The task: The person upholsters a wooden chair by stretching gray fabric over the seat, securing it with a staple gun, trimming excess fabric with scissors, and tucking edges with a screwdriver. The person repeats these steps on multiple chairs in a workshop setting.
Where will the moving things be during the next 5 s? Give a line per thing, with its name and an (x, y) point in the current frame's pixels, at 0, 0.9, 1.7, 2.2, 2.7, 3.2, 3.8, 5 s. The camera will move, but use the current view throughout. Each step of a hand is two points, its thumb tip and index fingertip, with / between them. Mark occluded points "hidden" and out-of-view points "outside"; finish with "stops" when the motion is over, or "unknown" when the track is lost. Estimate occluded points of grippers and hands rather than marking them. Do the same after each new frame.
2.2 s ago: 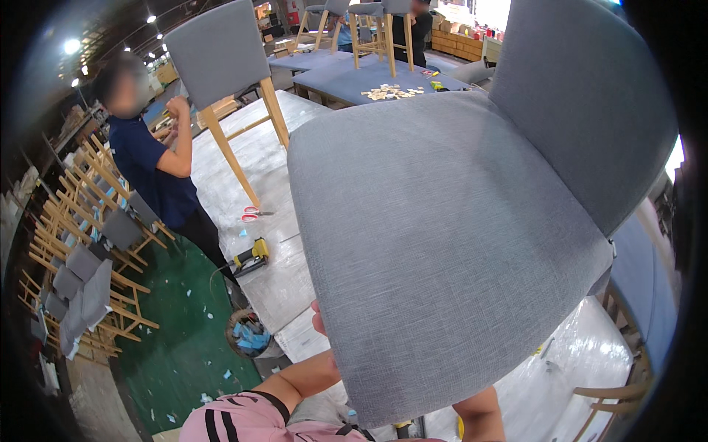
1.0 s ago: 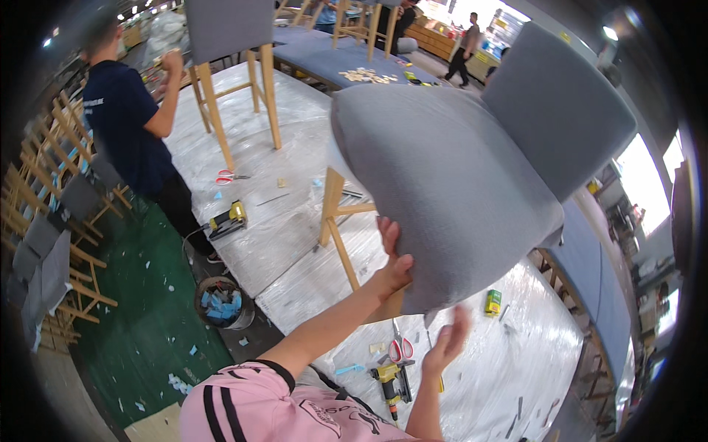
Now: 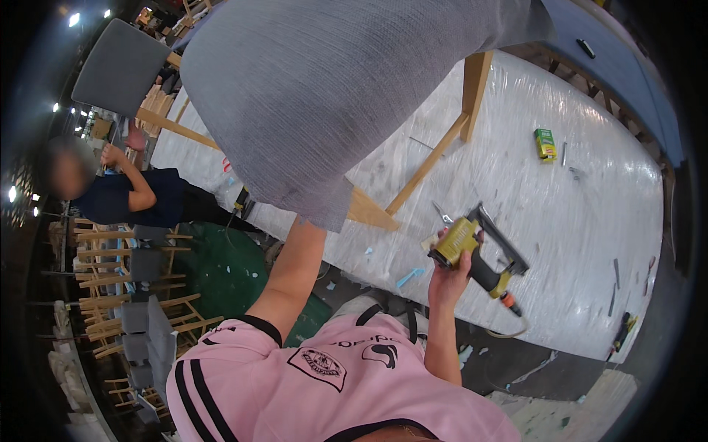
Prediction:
wooden chair with gray fabric seat: (343, 88) (346, 77) (348, 114) stops
yellow pneumatic staple gun: (478, 250) (434, 243) (470, 296) (463, 284) stops
red and white scissors: (442, 218) (442, 218) (442, 218) (442, 218) (442, 218) (445, 232) (478, 178) (417, 230)
left hand: (339, 147)/(316, 131) (334, 137)/(305, 119) (376, 240)/(382, 232) (387, 203)/(386, 175) (375, 181)/(392, 178) (365, 189)/(376, 174) (352, 195)/(361, 188) (377, 207)/(387, 198)
right hand: (468, 254)/(470, 232) (394, 214)/(385, 191) (459, 291)/(446, 286) (454, 239)/(459, 232) (447, 271)/(446, 269) (446, 238)/(457, 226) (481, 202)/(454, 145) (443, 224)/(413, 156)

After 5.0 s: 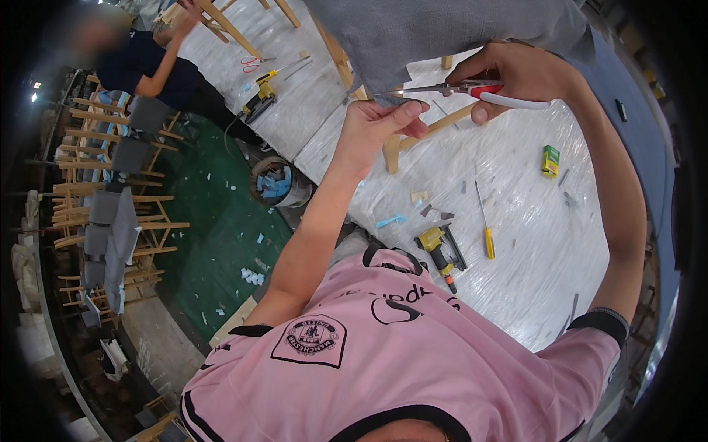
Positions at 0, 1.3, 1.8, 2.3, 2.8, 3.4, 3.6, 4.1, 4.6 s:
red and white scissors: (476, 90) (404, 143) (354, 194) (394, 190) (453, 191) stops
long yellow-handled screwdriver: (486, 227) (486, 227) (486, 227) (486, 227) (480, 227) (442, 190) (415, 155) (406, 151) (404, 142)
gray fabric scrap: (389, 102) (380, 94) (383, 175) hidden hidden hidden hidden hidden hidden
left hand: (416, 107)/(422, 109) (389, 100)/(406, 108) (383, 184)/(384, 187) (298, 47)/(307, 23) (406, 55)/outside (380, 59)/outside (371, 60)/outside (370, 78)/outside (382, 69)/outside
right hand: (471, 132)/(455, 85) (370, 155)/(439, 140) (403, 232)/(415, 229) (391, 204)/(402, 204) (475, 241)/(485, 236) (430, 204)/(429, 188) (411, 181)/(409, 172) (397, 178)/(399, 168) (397, 166)/(398, 156)

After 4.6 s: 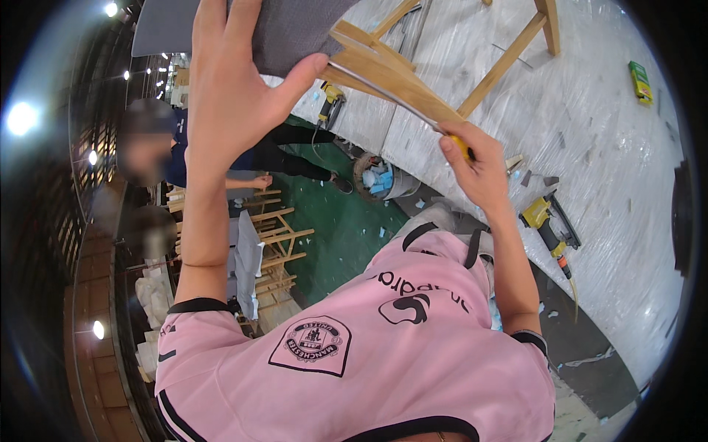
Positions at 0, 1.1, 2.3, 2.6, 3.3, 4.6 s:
long yellow-handled screwdriver: (418, 115) (403, 81) (395, 101) (392, 80) (453, 113) outside
left hand: (314, 54)/outside (337, 53)/outside (198, 53)/outside (190, 56)/outside unknown
right hand: (440, 143)/(442, 130) (423, 111)/(422, 103) (422, 130)/(420, 119) (434, 103)/(432, 93) (466, 174)/(531, 169) (443, 35)/(478, 24)

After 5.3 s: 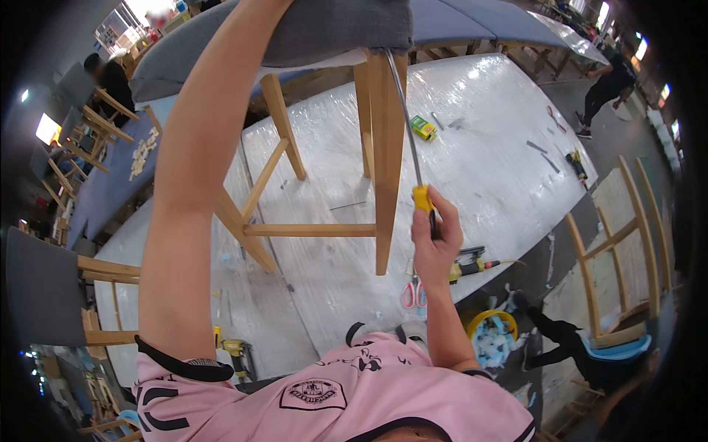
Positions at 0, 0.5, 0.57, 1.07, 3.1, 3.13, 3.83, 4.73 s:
long yellow-handled screwdriver: (416, 164) (433, 168) (434, 165) (429, 158) (440, 208) (447, 199) (468, 58) (420, 219)
small flat beige block: hidden hidden hidden hidden (427, 210) (434, 193) (449, 41) (414, 225)
left hand: outside outside outside outside/(421, 0) (409, 82)/outside (409, 82)/outside (410, 68)/outside (393, 14)/(370, 3)
right hand: (414, 214)/(422, 194) (434, 219)/(445, 197) (435, 218)/(446, 197) (429, 209)/(440, 190) (427, 217)/(427, 224) (432, 207)/(431, 212) (434, 57)/(432, 77) (413, 227)/(418, 234)

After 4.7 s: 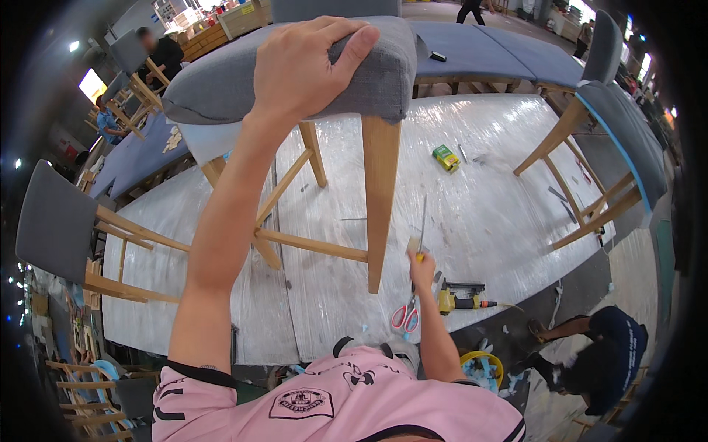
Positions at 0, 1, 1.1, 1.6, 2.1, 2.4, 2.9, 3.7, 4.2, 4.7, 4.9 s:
long yellow-handled screwdriver: (421, 241) (489, 141) (493, 139) (502, 126) (468, 125) (470, 126) (469, 118) (457, 132) (467, 129) (485, 125) (442, 142)
small flat beige block: (414, 245) hidden hidden hidden hidden hidden (396, 263) stops
left hand: (380, 39)/(369, 28) outside/(370, 13) outside/(369, 11) outside/(372, 12) (387, 24)/(388, 1) (387, 24)/(388, 2) (373, 22)/(381, 7) (355, 13)/(358, 15) (354, 13)/(350, 12) (358, 14)/(356, 16) (356, 18)/(359, 17)
right hand: (413, 247)/(417, 255) (500, 205)/(508, 178) (507, 206)/(511, 178) (521, 195)/(517, 169) (472, 166)/(474, 154) (481, 173)/(486, 150) (482, 152)/(467, 132) (492, 168)/(491, 150) (504, 164)/(502, 147) (519, 162)/(519, 144) (465, 176)/(469, 165)

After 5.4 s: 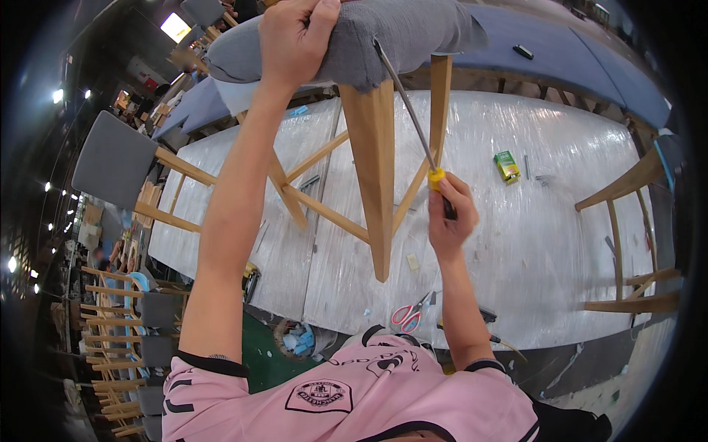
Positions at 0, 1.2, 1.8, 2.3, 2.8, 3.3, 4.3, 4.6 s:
wooden chair with gray fabric seat: (348, 88) (348, 88) (348, 88) (336, 108) (356, 125) (359, 89) (361, 73) (361, 73)
long yellow-handled screwdriver: (424, 146) (407, 149) (403, 151) (507, 167) (478, 219) (510, 338) (535, 177) (527, 174)
left hand: outside (323, 2)/outside outside (391, 9)/(396, 6) outside/(431, 11) outside outside outside
right hand: (433, 190)/(442, 180) (426, 198)/(426, 182) (414, 187)/(408, 175) (497, 183)/(459, 203) (483, 228)/(456, 244) (525, 338)/(518, 331) (536, 236)/(552, 206) (525, 242)/(538, 210)

